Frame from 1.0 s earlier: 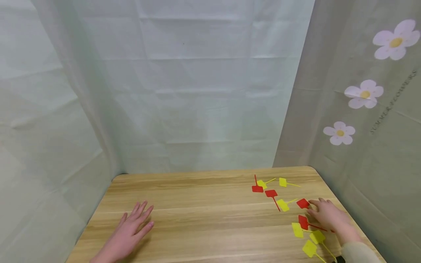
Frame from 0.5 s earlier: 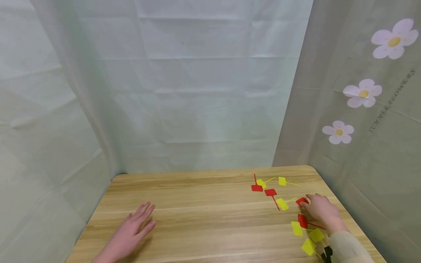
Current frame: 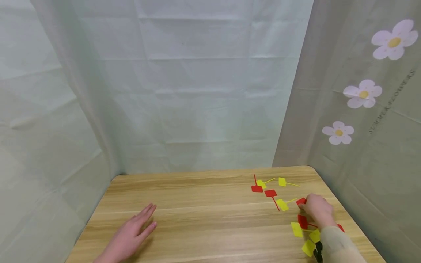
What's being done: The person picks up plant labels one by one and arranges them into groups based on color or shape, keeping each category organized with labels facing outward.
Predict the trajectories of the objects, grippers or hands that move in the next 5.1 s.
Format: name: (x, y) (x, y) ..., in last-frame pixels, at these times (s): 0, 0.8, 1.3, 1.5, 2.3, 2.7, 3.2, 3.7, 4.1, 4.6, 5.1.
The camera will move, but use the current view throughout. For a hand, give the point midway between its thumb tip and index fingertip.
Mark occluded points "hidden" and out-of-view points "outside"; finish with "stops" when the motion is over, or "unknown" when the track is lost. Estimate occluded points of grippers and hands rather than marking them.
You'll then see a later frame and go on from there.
red plant label: (302, 202) (300, 201) (300, 200) (301, 200) (261, 194) (241, 191) (186, 194) (168, 194) (162, 198) (162, 202) (163, 204)

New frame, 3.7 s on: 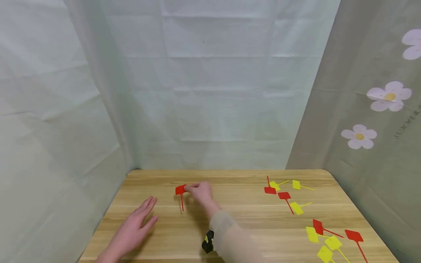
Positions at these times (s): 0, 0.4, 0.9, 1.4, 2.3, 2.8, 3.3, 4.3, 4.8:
red plant label: (181, 191) (174, 195) (175, 199) stops
left hand: (149, 208) (149, 208) (148, 209) (149, 210) (150, 211) (152, 211) (153, 214) (163, 208) (165, 211)
right hand: (178, 189) (172, 193) (173, 199) (174, 204) (172, 202) (172, 202) (177, 201) (223, 211) (233, 216)

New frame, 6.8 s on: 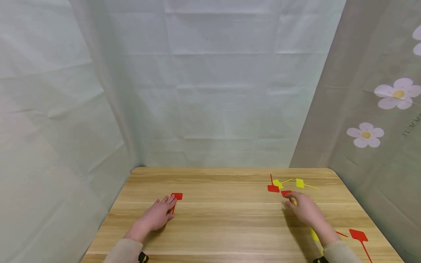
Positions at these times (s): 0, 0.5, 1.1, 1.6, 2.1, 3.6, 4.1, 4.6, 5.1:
right hand: (277, 201) (283, 195) (284, 196) (286, 197) (288, 194) (282, 193) (281, 191) (282, 192) (286, 192)

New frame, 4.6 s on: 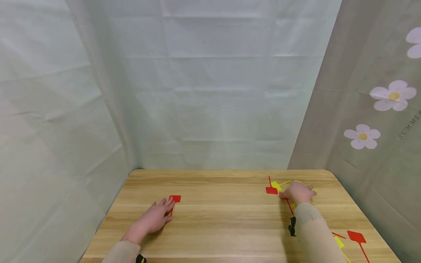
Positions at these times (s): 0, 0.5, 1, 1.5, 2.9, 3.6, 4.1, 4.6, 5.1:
right hand: (280, 193) (284, 193) (283, 198) (283, 198) (277, 199) (281, 199) (284, 202) (284, 203) (278, 196)

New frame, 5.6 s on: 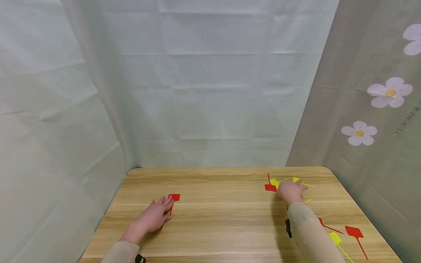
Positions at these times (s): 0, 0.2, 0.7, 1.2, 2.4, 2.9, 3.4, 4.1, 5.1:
right hand: (278, 191) (277, 192) (277, 193) (278, 194) (279, 194) (281, 196) (282, 200) (283, 200) (274, 198)

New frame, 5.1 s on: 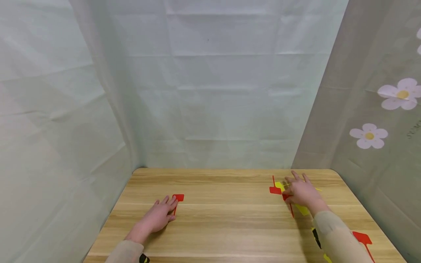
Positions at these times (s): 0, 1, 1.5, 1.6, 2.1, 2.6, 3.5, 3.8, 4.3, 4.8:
red plant label: (287, 198) (287, 198) (288, 198) (288, 198) (290, 199) (286, 201) (285, 204) (282, 204) (260, 202) (255, 202)
right hand: (278, 200) (280, 200) (283, 201) (286, 204) (290, 214) (290, 214) (291, 219) (288, 220) (268, 220) (259, 222)

